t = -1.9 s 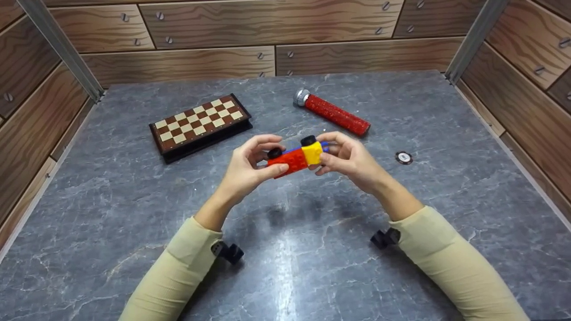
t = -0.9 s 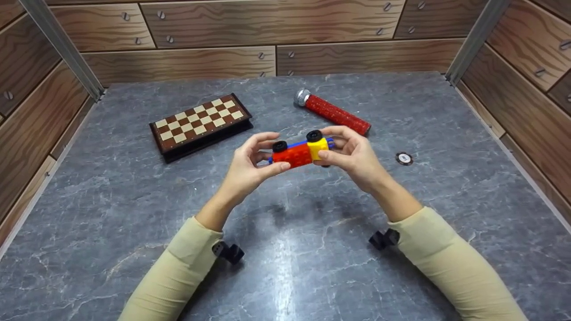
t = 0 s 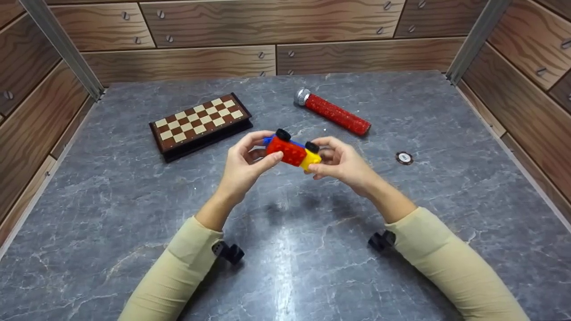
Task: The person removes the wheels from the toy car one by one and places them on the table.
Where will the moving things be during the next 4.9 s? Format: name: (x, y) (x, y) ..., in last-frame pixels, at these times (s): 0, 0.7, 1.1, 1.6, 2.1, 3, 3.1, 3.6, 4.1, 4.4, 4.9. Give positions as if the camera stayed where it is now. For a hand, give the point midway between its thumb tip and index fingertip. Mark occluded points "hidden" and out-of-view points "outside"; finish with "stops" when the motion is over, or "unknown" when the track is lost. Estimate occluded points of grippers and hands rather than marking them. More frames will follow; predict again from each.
red, yellow and blue toy block car: (293, 152) (285, 168) (285, 170) (285, 172) (284, 176) (286, 178) stops
black toy wheel: (283, 135) (295, 149) (297, 153) (297, 156) (299, 160) (302, 163) (301, 162) (303, 163) stops
black toy wheel: (312, 147) (299, 178) (298, 182) (297, 184) (295, 191) (298, 194) stops
left hand: (287, 150) (289, 155) (292, 156) (295, 158) (298, 163) (300, 165) (299, 165) (301, 165) (304, 166) stops
right hand: (316, 161) (315, 159) (309, 155) (304, 159) (306, 165) (309, 168) (309, 167) (309, 167) (310, 167) (310, 171) (310, 173)

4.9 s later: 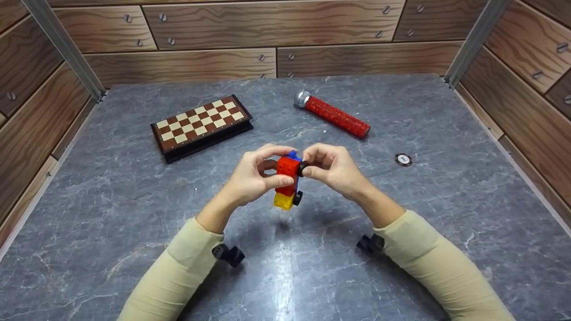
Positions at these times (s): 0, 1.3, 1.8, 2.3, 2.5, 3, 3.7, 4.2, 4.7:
red, yellow and blue toy block car: (286, 182) (292, 177) (289, 177) (287, 175) (290, 176) (288, 175) (291, 178) (290, 177) (281, 171)
black toy wheel: (302, 168) (307, 164) (303, 160) (301, 157) (303, 157) (302, 155) (306, 162) (305, 162) (309, 151)
black toy wheel: (298, 198) (303, 191) (302, 192) (302, 190) (304, 191) (304, 189) (305, 195) (303, 194) (295, 186)
left hand: (304, 171) (307, 168) (302, 164) (301, 163) (302, 163) (301, 162) (304, 166) (304, 165) (297, 161)
right hand: (311, 173) (314, 169) (308, 165) (307, 164) (308, 166) (308, 164) (313, 167) (312, 166) (316, 157)

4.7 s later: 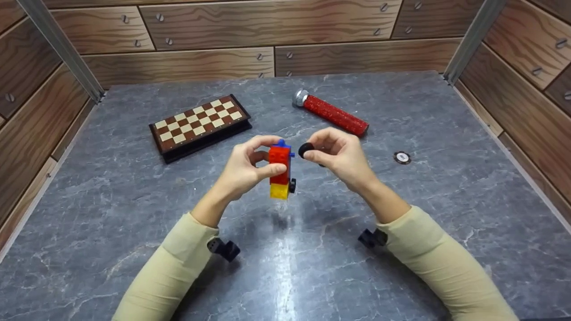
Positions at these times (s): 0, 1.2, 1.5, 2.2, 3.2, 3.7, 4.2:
black toy wheel: (306, 150) (351, 147) (356, 154) (362, 158) stops
left hand: (295, 160) (293, 160) (293, 159) (293, 159) (290, 154) (290, 150) (289, 149)
right hand: (314, 156) (357, 150) (365, 157) (372, 162) (345, 151) (319, 163) (302, 174)

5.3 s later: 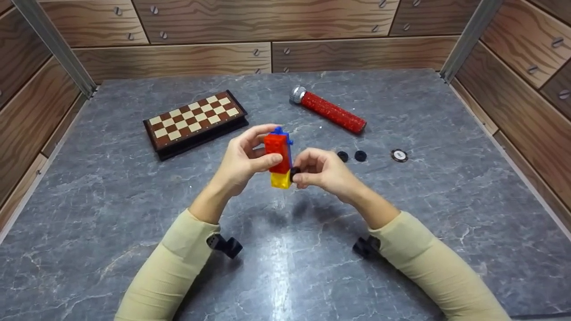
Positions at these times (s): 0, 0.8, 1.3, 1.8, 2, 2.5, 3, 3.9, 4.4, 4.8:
red, yellow and blue toy block car: (279, 159) (278, 159) (278, 157) (282, 153) (282, 151) (283, 150) (283, 153) (282, 149) (280, 145) (278, 144)
black toy wheel: (294, 175) (296, 174) (295, 174) (297, 171) (299, 170) (299, 169) (298, 170) (297, 167) (297, 159) (297, 156)
left hand: (290, 147) (285, 146) (287, 144) (292, 146) (291, 144) (290, 145) (291, 148) (289, 144) (285, 139) (283, 137)
right hand: (301, 178) (303, 177) (302, 177) (305, 174) (307, 173) (306, 171) (305, 173) (305, 170) (304, 165) (304, 163)

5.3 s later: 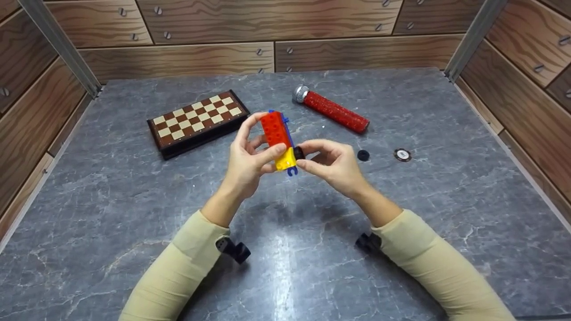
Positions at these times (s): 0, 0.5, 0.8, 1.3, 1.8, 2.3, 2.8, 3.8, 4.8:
red, yellow and blue toy block car: (280, 142) (277, 142) (277, 141) (277, 144) (278, 144) (282, 149) (281, 151) (271, 143) (269, 138)
black toy wheel: (299, 153) (297, 152) (297, 152) (297, 154) (296, 158) (299, 165) (298, 169) (289, 184) (320, 152)
left hand: (285, 135) (282, 136) (282, 136) (282, 137) (283, 137) (287, 141) (287, 144) (278, 136) (274, 132)
right hand: (306, 160) (305, 159) (304, 159) (303, 161) (305, 161) (306, 170) (305, 173) (295, 186) (328, 153)

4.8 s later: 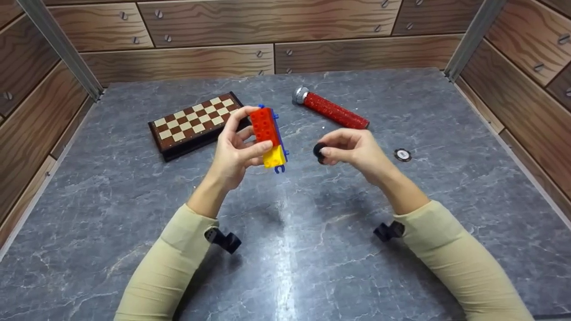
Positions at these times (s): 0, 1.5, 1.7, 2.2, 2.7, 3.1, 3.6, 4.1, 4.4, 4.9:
red, yellow and blue toy block car: (269, 139) (263, 140) (263, 141) (265, 143) (268, 146) (270, 148) (280, 159) (287, 173) (287, 179) (290, 178)
black toy wheel: (319, 152) (376, 153) (378, 155) stops
left hand: (273, 133) (268, 134) (269, 134) (270, 135) (274, 137) (277, 139) (289, 154) (297, 166) (299, 172) (299, 172)
right hand: (328, 153) (386, 155) (388, 157) (392, 157) (379, 153) (365, 150) (342, 145) (314, 152) (309, 162) (309, 168)

